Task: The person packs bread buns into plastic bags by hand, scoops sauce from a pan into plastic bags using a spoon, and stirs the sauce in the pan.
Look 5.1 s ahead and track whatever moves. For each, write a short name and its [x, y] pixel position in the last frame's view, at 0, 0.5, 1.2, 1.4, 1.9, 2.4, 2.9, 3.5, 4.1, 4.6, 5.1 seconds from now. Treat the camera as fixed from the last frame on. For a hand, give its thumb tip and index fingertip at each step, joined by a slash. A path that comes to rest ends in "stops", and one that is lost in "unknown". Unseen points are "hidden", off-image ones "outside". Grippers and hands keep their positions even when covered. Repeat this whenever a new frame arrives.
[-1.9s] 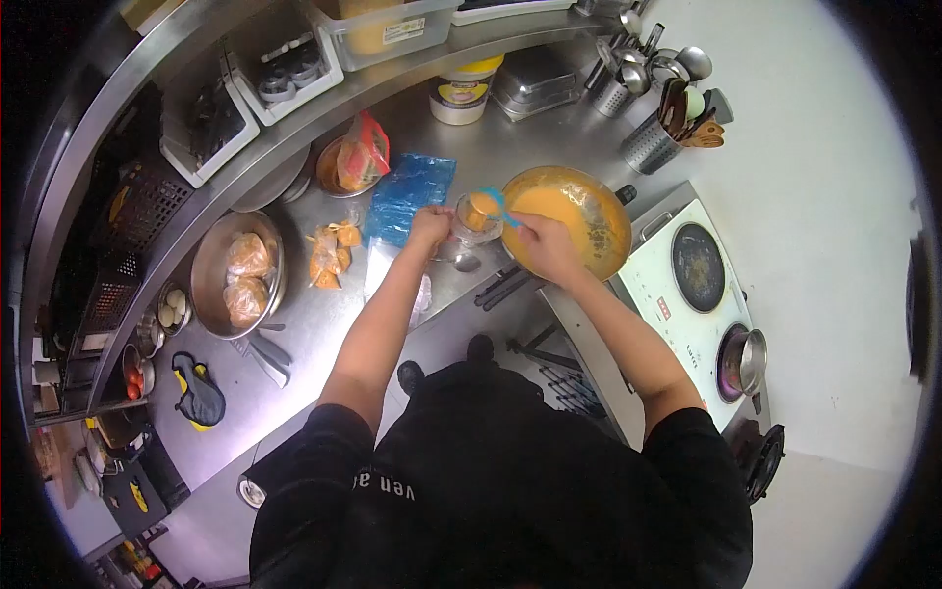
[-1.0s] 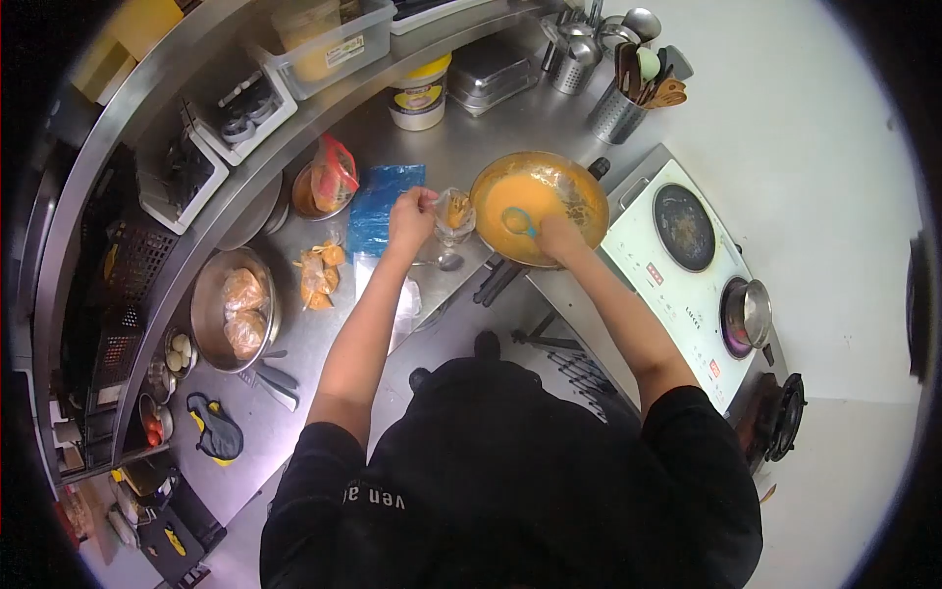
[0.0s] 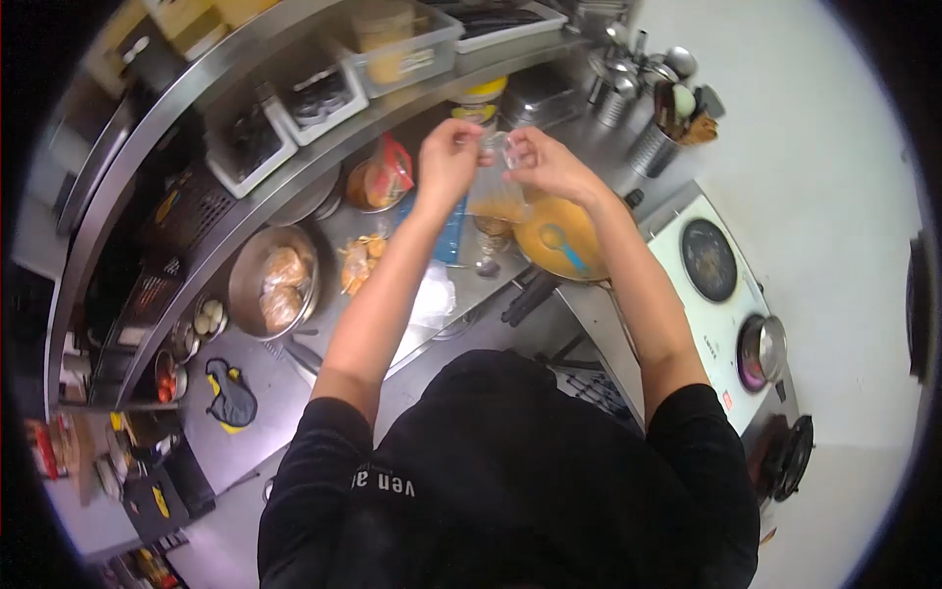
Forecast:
small clear bag of orange sauce: [496, 199] [465, 201] [426, 240] [434, 236] [447, 209] [417, 243] [376, 257] [405, 245] [386, 277] [355, 283] [377, 289]
left hand: [478, 137]/[482, 131] [465, 198]/[427, 120] [462, 199]/[463, 202] [453, 195]/[457, 201] [463, 227]/[448, 228] [413, 232]/[420, 249] [378, 222]/[400, 217] [408, 200]/[408, 184] [381, 242]/[394, 256] [361, 285]/[361, 276] [357, 304]/[366, 300]
right hand: [509, 171]/[504, 147] [418, 139]/[429, 131] [327, 127]/[381, 102] [328, 75]/[367, 65] [423, 165]/[428, 123] [407, 216]/[373, 188] [370, 217]/[353, 200] [340, 202]/[286, 201] [384, 201]/[350, 179] [372, 270]/[365, 241] [375, 338]/[378, 353]

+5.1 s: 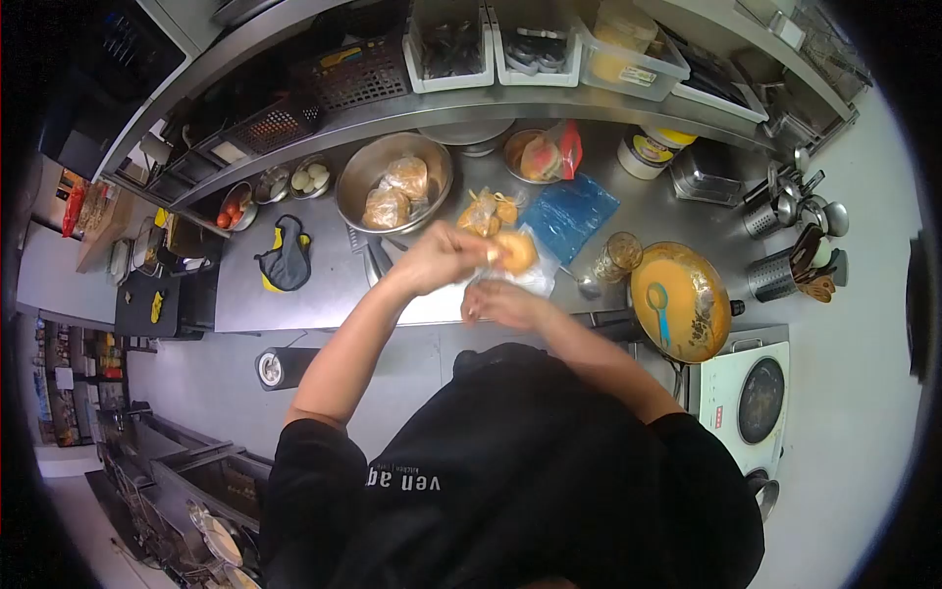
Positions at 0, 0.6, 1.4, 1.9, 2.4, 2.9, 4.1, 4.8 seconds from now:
small clear bag of orange sauce: [514, 252] [480, 289] [469, 271] [470, 294] [460, 296] [468, 237] [443, 239] [443, 239]
clear plastic outer bag: hidden hidden hidden hidden hidden hidden [554, 239] [595, 260]
left hand: [488, 253]/[496, 255] [467, 277]/[472, 275] [457, 277]/[441, 264] [457, 289]/[441, 289] [456, 292]/[447, 288] [456, 250]/[450, 233] [531, 253]/[524, 231] [578, 221]/[562, 189]
right hand: [475, 291]/[468, 306] [487, 299]/[486, 300] [466, 289]/[452, 274] [458, 292]/[452, 283] [470, 297]/[461, 294] [480, 235]/[481, 225] [588, 221]/[583, 217] [587, 216]/[583, 205]

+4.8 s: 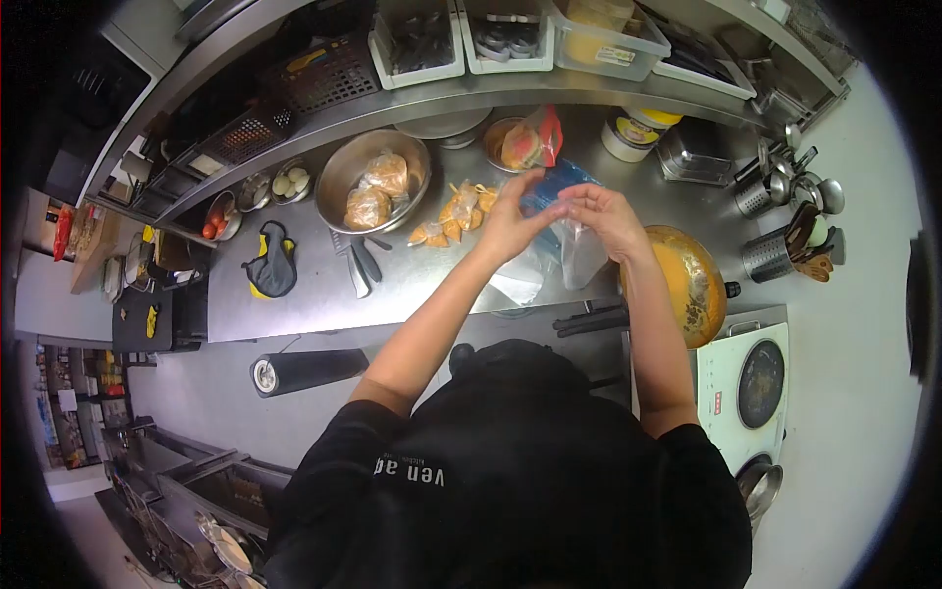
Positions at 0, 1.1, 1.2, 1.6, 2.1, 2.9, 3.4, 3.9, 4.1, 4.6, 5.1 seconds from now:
small clear bag of orange sauce: [427, 236] [427, 236] [427, 236] [427, 236] [427, 236] [426, 228] [416, 249] [405, 272] [409, 270] hidden hidden
clear plastic outer bag: [577, 250] [431, 273] [412, 281] [400, 279] [399, 272] [386, 266] [404, 274] stops
small clear bag of orange sauce: [452, 230] [452, 230] [452, 230] [452, 230] [452, 230] [452, 230] [452, 230] [438, 226] [442, 254] hidden hidden
small clear bag of orange sauce: [449, 214] [449, 214] [449, 214] [449, 214] [449, 214] [449, 214] [449, 214] [449, 214] [449, 214] [431, 237] [411, 271]
left hand: [557, 210]/[540, 177] [415, 269]/[411, 262] [386, 266]/[380, 254] [380, 273]/[380, 251] [384, 269]/[379, 258] [363, 273]/[363, 257] [394, 281]/[385, 245] [388, 274]/[382, 254] [390, 277]/[388, 257] [383, 279]/[385, 248] [391, 280]/[389, 245]
right hand: [566, 205]/[561, 193] [441, 269]/[443, 258] [428, 282]/[432, 281] [409, 284]/[413, 285] [423, 251]/[420, 250] [431, 228]/[421, 219] [405, 273]/[399, 265] [441, 225]/[446, 219] [445, 238]/[445, 230] [429, 243]/[432, 237] [416, 269]/[416, 265]

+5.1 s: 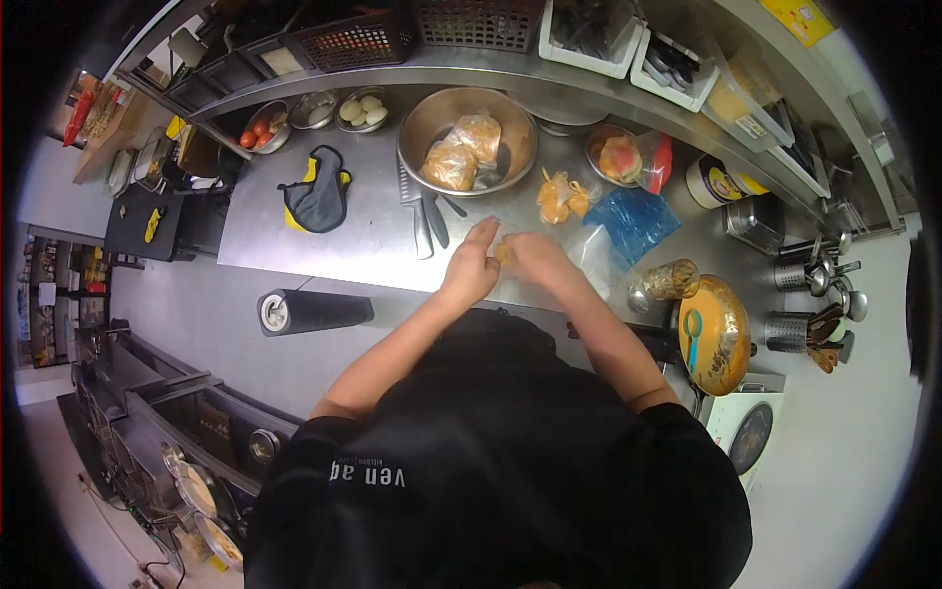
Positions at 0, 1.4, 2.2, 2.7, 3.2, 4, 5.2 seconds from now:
small clear bag of orange sauce: [555, 188] [546, 194] [501, 242] hidden hidden hidden hidden
small clear bag of orange sauce: [578, 202] hidden [573, 199] [505, 241] hidden hidden hidden
left hand: [487, 259]/[494, 221] [484, 254]/[493, 213] [482, 245]/[491, 213] [492, 237]/[498, 206] [481, 226]/[484, 216] [472, 228]/[473, 220] [538, 246]/[551, 259]
right hand: [512, 254]/[512, 250] [555, 194]/[548, 178] [572, 190]/[574, 178] [507, 237]/[503, 228] [529, 231]/[531, 214] [526, 228]/[526, 217] [511, 155]/[522, 157]

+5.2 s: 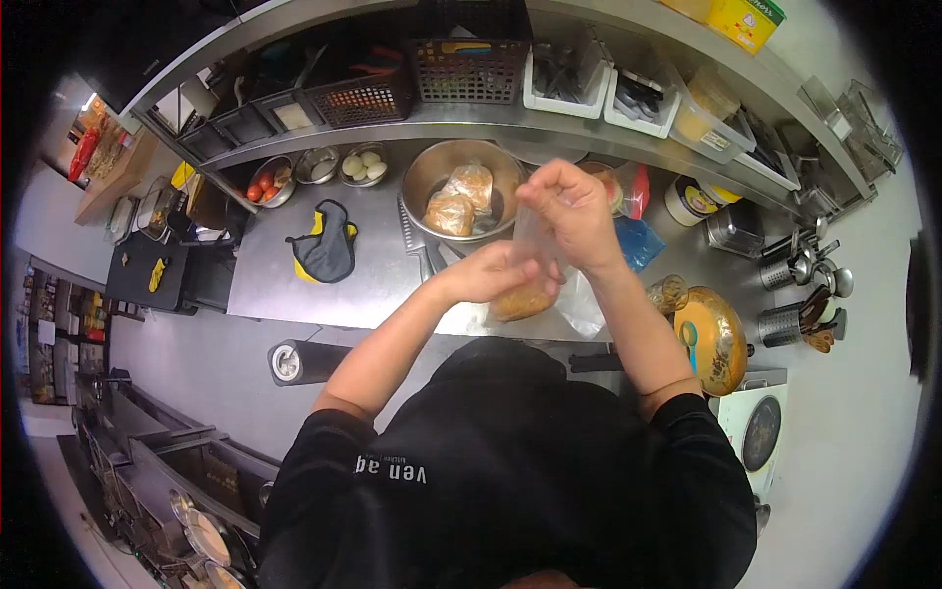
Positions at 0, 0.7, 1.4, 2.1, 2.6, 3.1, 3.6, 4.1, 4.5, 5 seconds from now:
clear plastic outer bag: [524, 294] [531, 299] [528, 305] [591, 311] [512, 279] [522, 282] [524, 286] [526, 283] [562, 230] [531, 293]
left hand: [544, 269]/[555, 280] [552, 254]/[546, 283] [540, 295]/[546, 286] [566, 287]/[578, 287] [500, 274]/[505, 273] [517, 277]/[519, 254] [525, 273]/[522, 254] [523, 281]/[524, 274] [568, 241]/[570, 236] [531, 273]/[534, 272]
right hand: [518, 194]/[527, 195] [639, 123]/[588, 112] [579, 277]/[564, 267] [569, 280]/[560, 282] [521, 296]/[509, 288] [530, 285]/[529, 282] [532, 272]/[530, 275] [554, 264]/[548, 270] [577, 288]/[570, 302] [557, 272]/[552, 267]

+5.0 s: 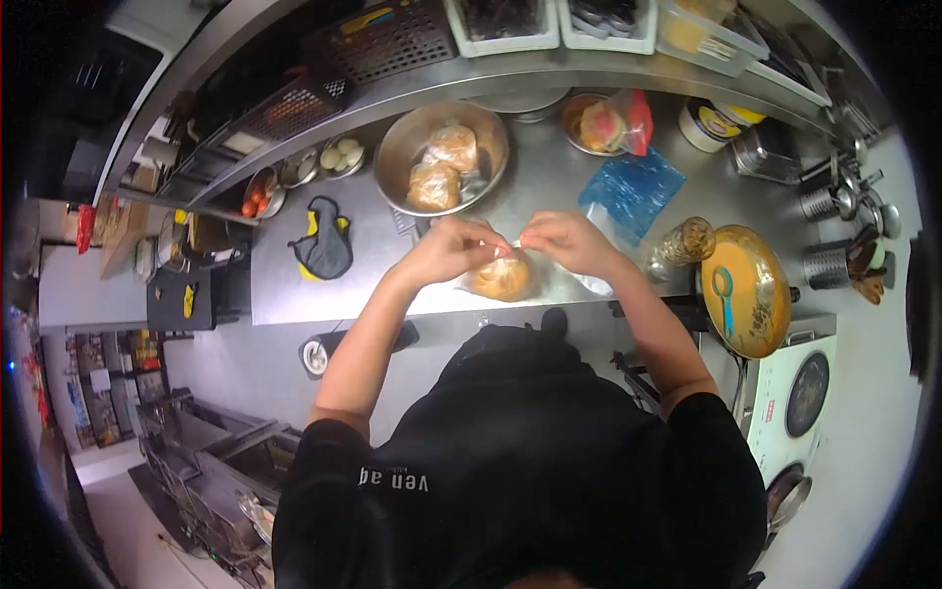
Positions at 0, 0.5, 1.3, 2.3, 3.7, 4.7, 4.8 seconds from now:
clear plastic outer bag: [502, 275] [508, 249] [506, 219] [501, 263] [505, 260] [487, 260] [486, 262]
left hand: [497, 253]/[503, 250] [501, 236]/[496, 221] [520, 223]/[522, 216] [497, 252]/[499, 249] [503, 260]/[491, 247] [480, 250]/[477, 234] [478, 253]/[475, 237]
right hand: [529, 246]/[524, 240] [502, 276]/[492, 273] [556, 250]/[552, 254] [510, 248]/[508, 255] [507, 243]/[503, 251] [483, 262]/[486, 249] [485, 260]/[486, 248]

